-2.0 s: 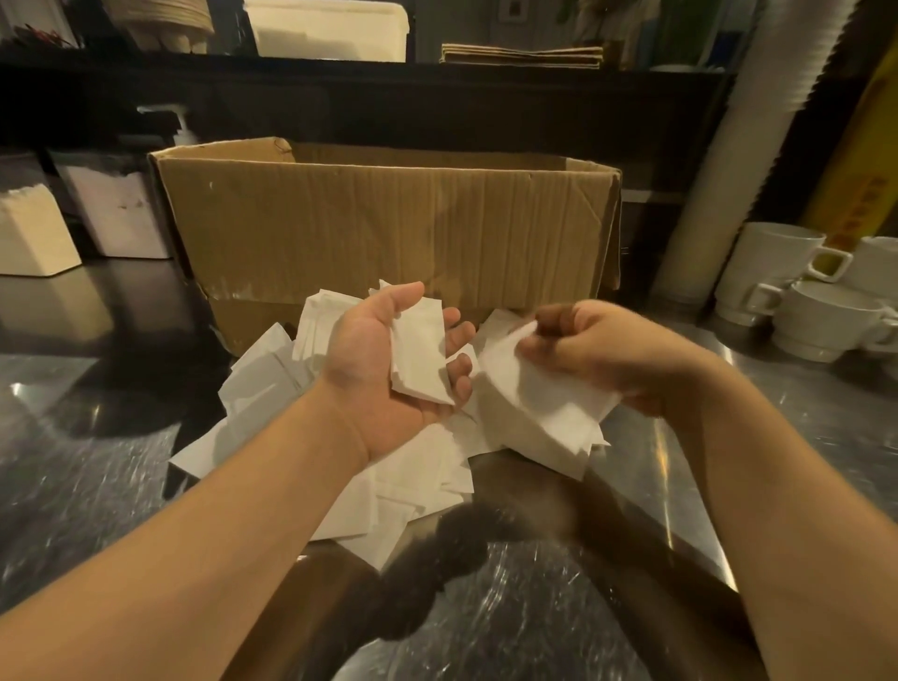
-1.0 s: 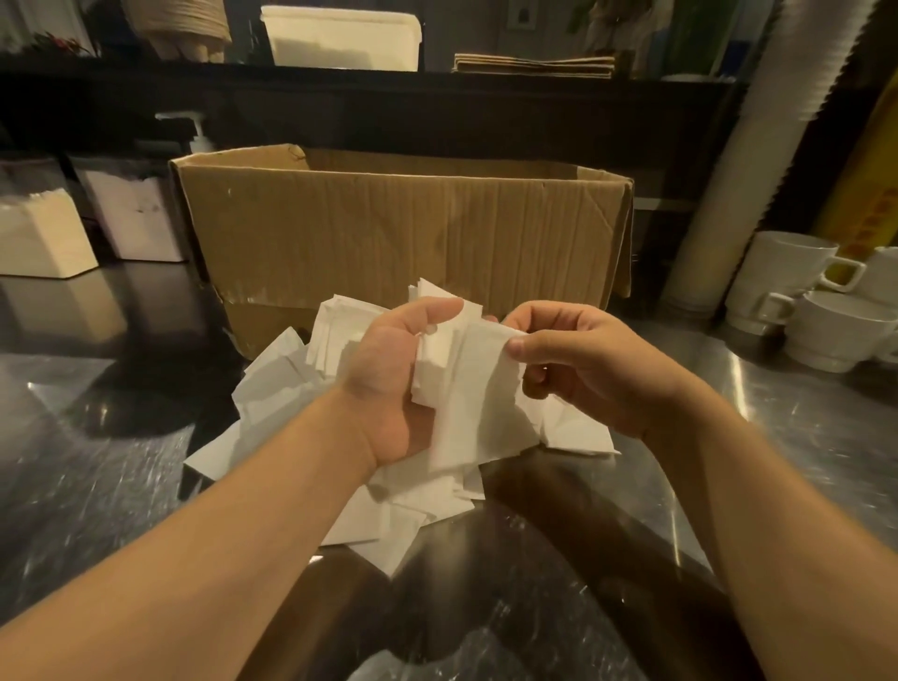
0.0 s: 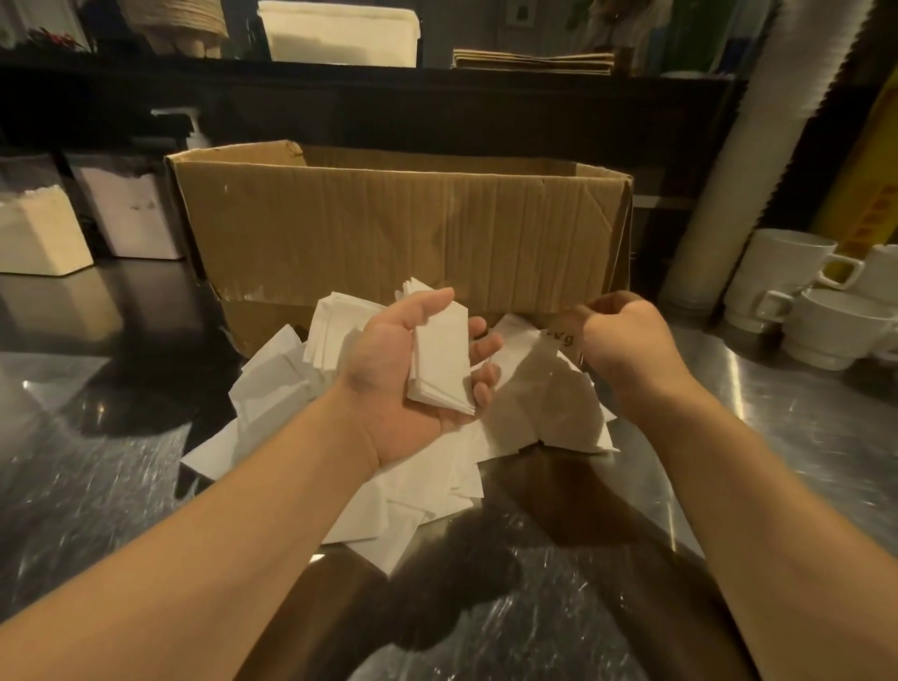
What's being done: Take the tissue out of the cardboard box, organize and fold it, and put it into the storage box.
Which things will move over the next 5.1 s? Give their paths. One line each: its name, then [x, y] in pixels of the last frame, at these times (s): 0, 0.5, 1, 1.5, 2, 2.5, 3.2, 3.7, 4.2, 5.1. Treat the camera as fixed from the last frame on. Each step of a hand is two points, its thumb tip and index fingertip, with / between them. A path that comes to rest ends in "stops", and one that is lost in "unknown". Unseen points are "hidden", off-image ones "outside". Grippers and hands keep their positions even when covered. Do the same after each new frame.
stack of folded white tissues: [441, 354] [440, 356] [441, 357] [436, 349] [445, 359] [430, 341] [425, 341] [419, 332] [419, 335] [452, 362]
white tissue: [564, 402] [564, 398] [525, 363] [499, 362] [494, 356] hidden hidden hidden hidden hidden
white tissue: hidden hidden hidden [537, 454] [522, 439] [481, 497] [488, 486] [500, 500] [496, 492] hidden
left hand: [459, 307]/[490, 330] [460, 314]/[491, 334] [458, 313]/[491, 333] [463, 307]/[514, 326] [475, 310]/[517, 322] [436, 310]/[473, 317] [430, 303]/[457, 307] [419, 294]/[453, 300] [424, 298]/[453, 301] [466, 308]/[496, 338]
right hand: [572, 310]/[577, 304] [519, 339]/[535, 333] [531, 316]/[543, 295] [516, 316]/[496, 324] [503, 303]/[509, 312] [464, 382]/[475, 377] [503, 419]/[480, 396] [480, 454]/[450, 421] [478, 433]/[467, 423] [538, 318]/[540, 307]

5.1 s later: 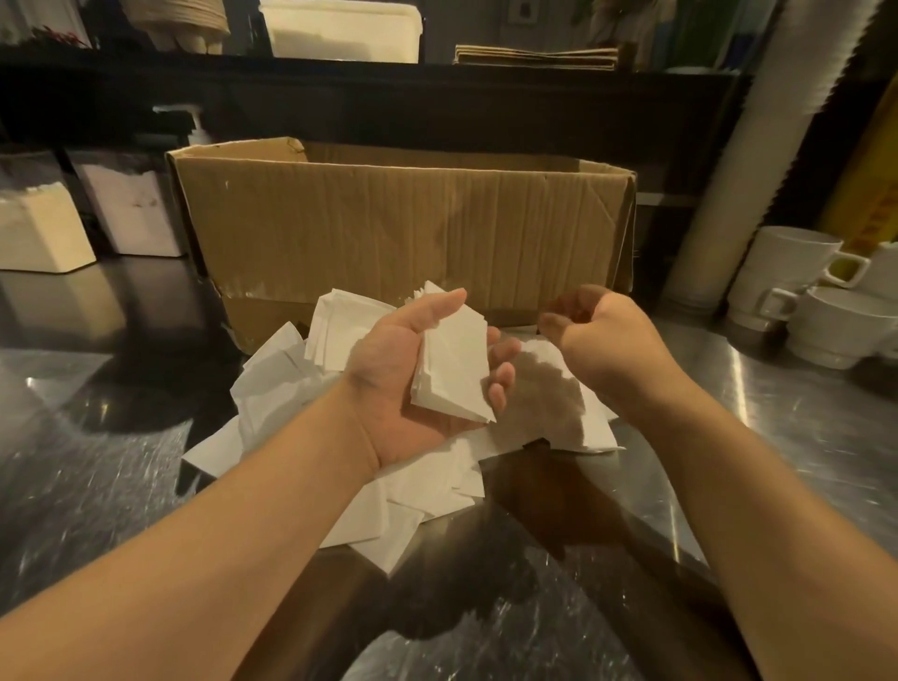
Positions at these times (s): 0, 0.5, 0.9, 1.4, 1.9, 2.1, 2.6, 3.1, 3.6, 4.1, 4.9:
stack of folded white tissues: [453, 359] [439, 356] [440, 357] [441, 357] [424, 336] [419, 333] [422, 339] [424, 341] [420, 337] [448, 366] [463, 371]
white tissue: [572, 404] [577, 413] [576, 417] [575, 415] [538, 298] [530, 369] [510, 406] [504, 413] [515, 397] [495, 373] hidden
left hand: [467, 305]/[498, 335] [456, 308]/[484, 325] [458, 309]/[486, 328] [456, 312]/[485, 327] [434, 286]/[467, 299] [424, 284]/[454, 296] [428, 290]/[461, 303] [429, 294]/[463, 306] [428, 288]/[458, 302] [469, 283]/[523, 324] [496, 315]/[526, 348]
right hand: [540, 315]/[542, 304] [524, 349]/[538, 343] [520, 357]/[539, 346] [541, 345]/[541, 336] [582, 253]/[570, 247] [538, 320]/[537, 303] [493, 435]/[492, 391] [504, 393]/[492, 380] [498, 371]/[493, 364] [493, 318]/[497, 304] [506, 310]/[509, 307]

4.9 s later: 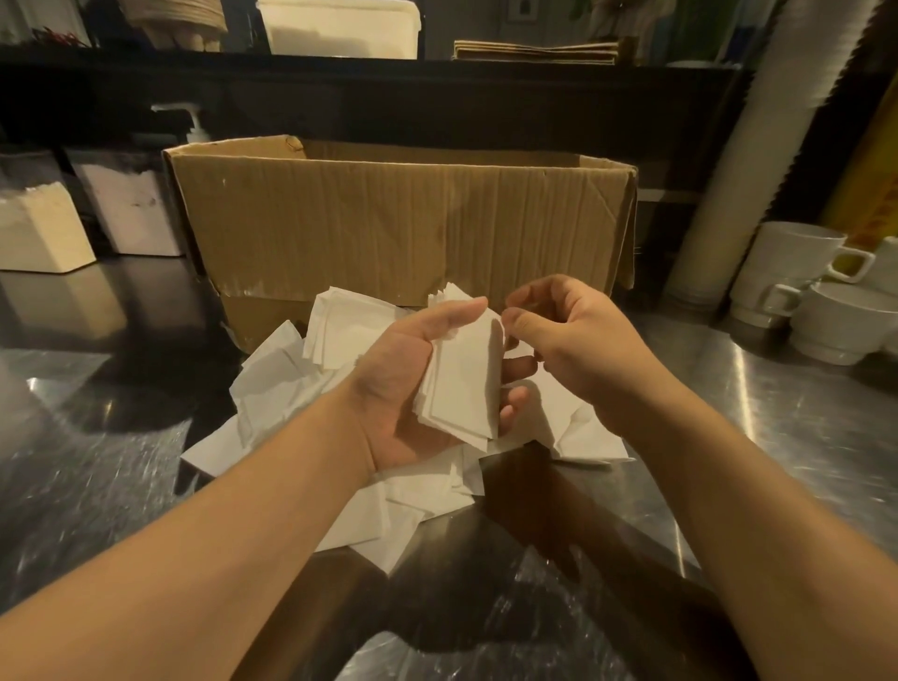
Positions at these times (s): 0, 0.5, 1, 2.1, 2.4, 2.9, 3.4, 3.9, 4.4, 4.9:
stack of folded white tissues: [462, 369] [436, 352] [439, 355] [446, 357] [442, 363] [466, 382] [448, 370] [436, 361] [432, 357] [451, 370]
white tissue: hidden [543, 405] [550, 403] [534, 414] [499, 382] [481, 379] hidden hidden hidden hidden
left hand: [494, 312]/[525, 345] [448, 295]/[483, 325] [451, 299]/[485, 326] [465, 305]/[492, 325] [485, 313]/[528, 342] [519, 325]/[543, 353] [468, 286]/[519, 334] [451, 285]/[506, 332] [449, 282]/[501, 329] [474, 309]/[503, 343]
right hand: [505, 307]/[508, 304] [526, 388]/[535, 363] [534, 377]/[519, 364] [526, 386]/[511, 382] [515, 337]/[503, 329] [494, 317]/[495, 306] [446, 399]/[466, 370] [445, 388]/[449, 376] [431, 390]/[448, 369] [512, 332]/[515, 338]

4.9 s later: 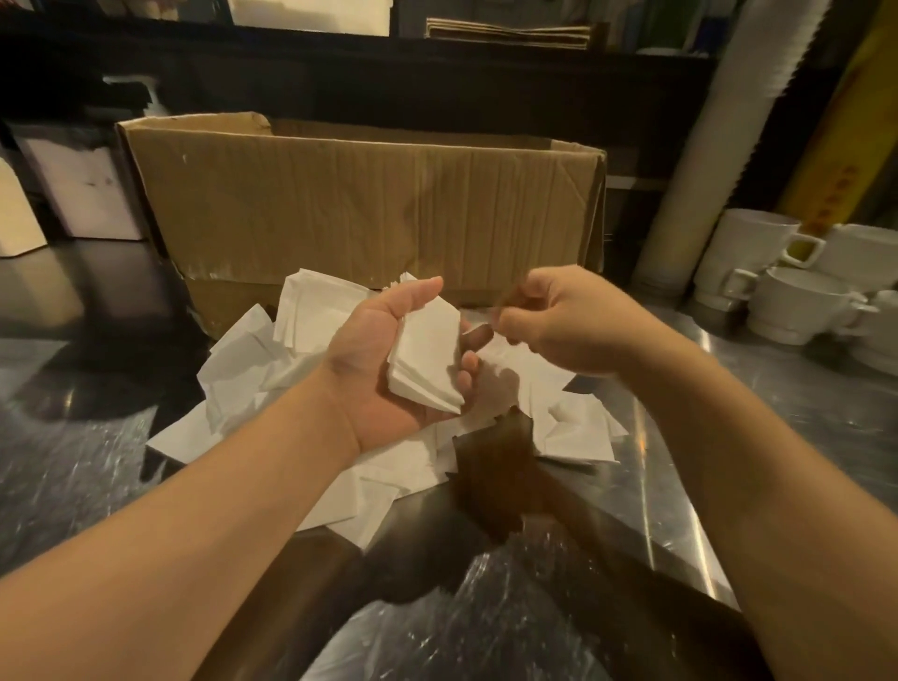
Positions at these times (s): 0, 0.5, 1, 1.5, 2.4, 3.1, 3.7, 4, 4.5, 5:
stack of folded white tissues: [427, 351] [426, 354] [426, 355] [428, 355] [422, 346] [420, 348] [420, 340] [434, 348] [454, 371] [422, 343]
white tissue: [575, 428] [572, 437] [556, 457] [561, 474] [561, 376] [549, 392] [533, 366] [469, 369] [471, 373] hidden
left hand: [448, 290]/[478, 324] [450, 298]/[480, 327] [451, 301]/[480, 326] [453, 301]/[481, 325] [441, 291]/[468, 313] [439, 293]/[469, 316] [439, 287]/[463, 306] [477, 306]/[523, 332] [498, 316]/[529, 333] [446, 288]/[465, 304]
right hand: [487, 313]/[490, 319] [537, 427]/[541, 396] [540, 451]/[534, 409] [538, 446]/[532, 425] [546, 330]/[552, 318] [536, 378]/[523, 377] [554, 316]/[536, 315] [498, 314]/[497, 332] [495, 310]/[488, 324] [527, 387]/[543, 375]

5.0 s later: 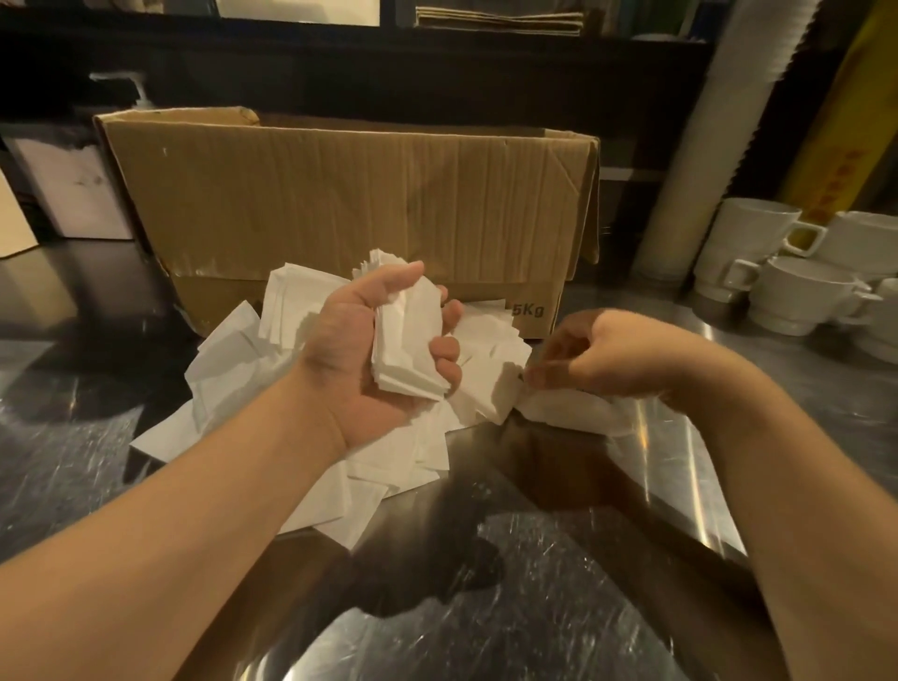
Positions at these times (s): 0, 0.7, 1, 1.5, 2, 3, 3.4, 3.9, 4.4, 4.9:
stack of folded white tissues: [408, 337] [408, 339] [407, 336] [407, 338] [402, 321] [417, 341] [421, 347] [412, 339] [428, 344] [412, 334]
white tissue: [571, 407] [576, 371] [556, 355] [500, 433] [481, 376] [477, 360] [490, 385] [488, 333] [510, 333] [539, 358]
left hand: [432, 280]/[453, 297] [427, 286]/[454, 304] [425, 283]/[448, 300] [424, 284]/[451, 302] [426, 278]/[455, 288] [454, 306]/[486, 317] [463, 334]/[481, 325] [457, 295]/[488, 307] [456, 298]/[494, 314] [432, 286]/[449, 290]
right hand: [519, 381]/[535, 369] [551, 325]/[555, 321] [544, 307]/[528, 312] [494, 391]/[485, 380] [522, 323]/[507, 303] [485, 318]/[480, 306] [487, 328]/[477, 322] [513, 278]/[503, 281] [533, 272]/[522, 276] [550, 269]/[535, 266]

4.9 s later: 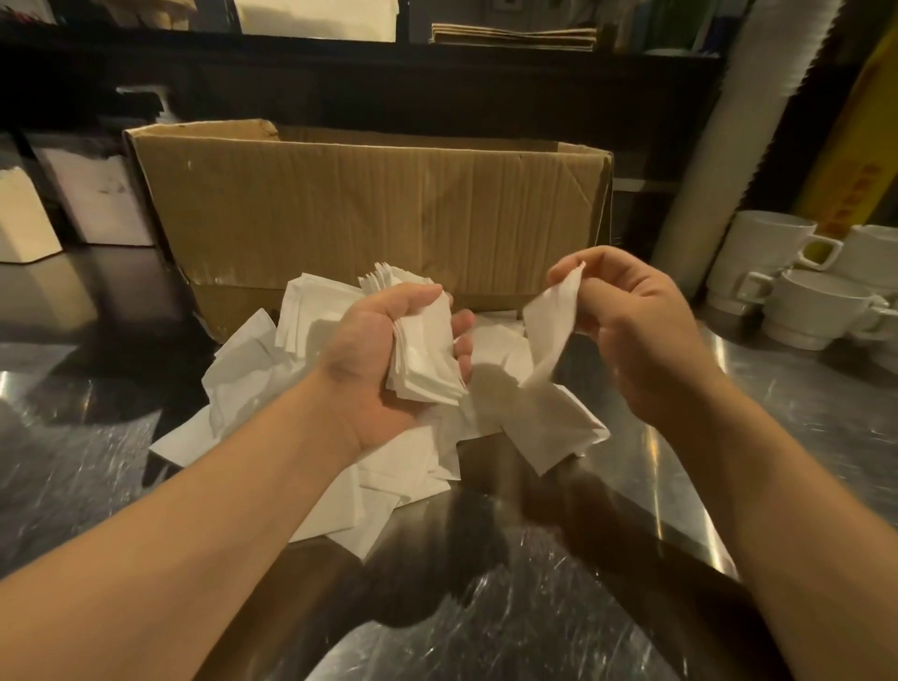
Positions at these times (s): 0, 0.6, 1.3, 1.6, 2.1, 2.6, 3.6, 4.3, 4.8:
stack of folded white tissues: [425, 345] [426, 350] [428, 353] [428, 353] [430, 353] [429, 350] [437, 351] [456, 369] [457, 374]
white tissue: [551, 372] [545, 399] [570, 425] [559, 425] [567, 416] [517, 316] [510, 306] [552, 335] [548, 365]
left hand: [445, 299]/[461, 303] [445, 305]/[463, 310] [448, 307]/[466, 314] [448, 308]/[466, 313] [449, 308]/[470, 316] [455, 316]/[497, 321] [463, 327]/[507, 312] [486, 365]/[533, 332] [482, 377]/[526, 347]
right hand: [562, 283]/[548, 281] [570, 360]/[568, 366] [589, 399]/[582, 367] [581, 444]/[527, 394] [553, 416]/[541, 389] [529, 346]/[523, 331] [507, 309]/[511, 346] [563, 274]/[551, 281] [548, 300]/[540, 297]

